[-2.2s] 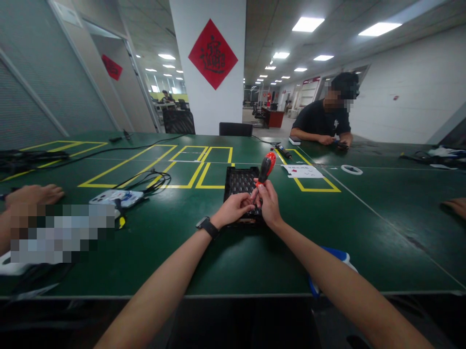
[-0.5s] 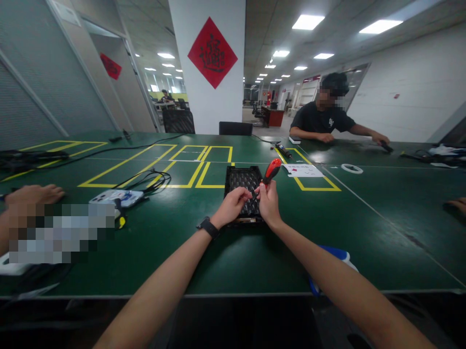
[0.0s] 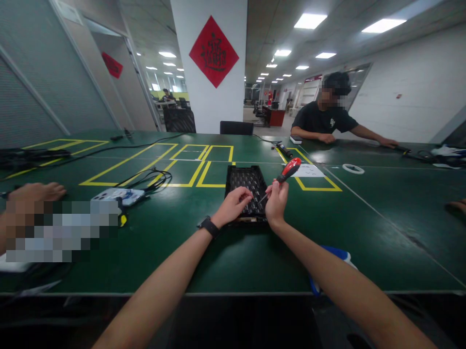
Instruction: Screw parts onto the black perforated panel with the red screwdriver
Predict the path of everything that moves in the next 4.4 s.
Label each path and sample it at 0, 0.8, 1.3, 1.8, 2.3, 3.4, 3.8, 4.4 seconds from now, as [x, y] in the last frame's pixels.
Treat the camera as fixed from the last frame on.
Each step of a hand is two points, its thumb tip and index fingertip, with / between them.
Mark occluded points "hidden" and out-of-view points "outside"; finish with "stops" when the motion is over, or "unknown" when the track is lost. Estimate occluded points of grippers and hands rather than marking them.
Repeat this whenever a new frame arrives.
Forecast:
red and black screwdriver: [284, 175] [273, 177] [273, 176] [274, 176] [277, 174] [268, 173] stops
left hand: [251, 197]/[253, 199] [256, 201]/[255, 213] [256, 202]/[255, 214] [257, 203]/[254, 215] [261, 211]/[256, 208] [257, 209]/[257, 211] [260, 211]/[258, 209] [261, 211]/[257, 210]
right hand: [277, 184]/[273, 182] [271, 184]/[266, 185] [270, 184]/[265, 185] [271, 184]/[266, 184] [273, 184]/[268, 183] [266, 185]/[258, 182] stops

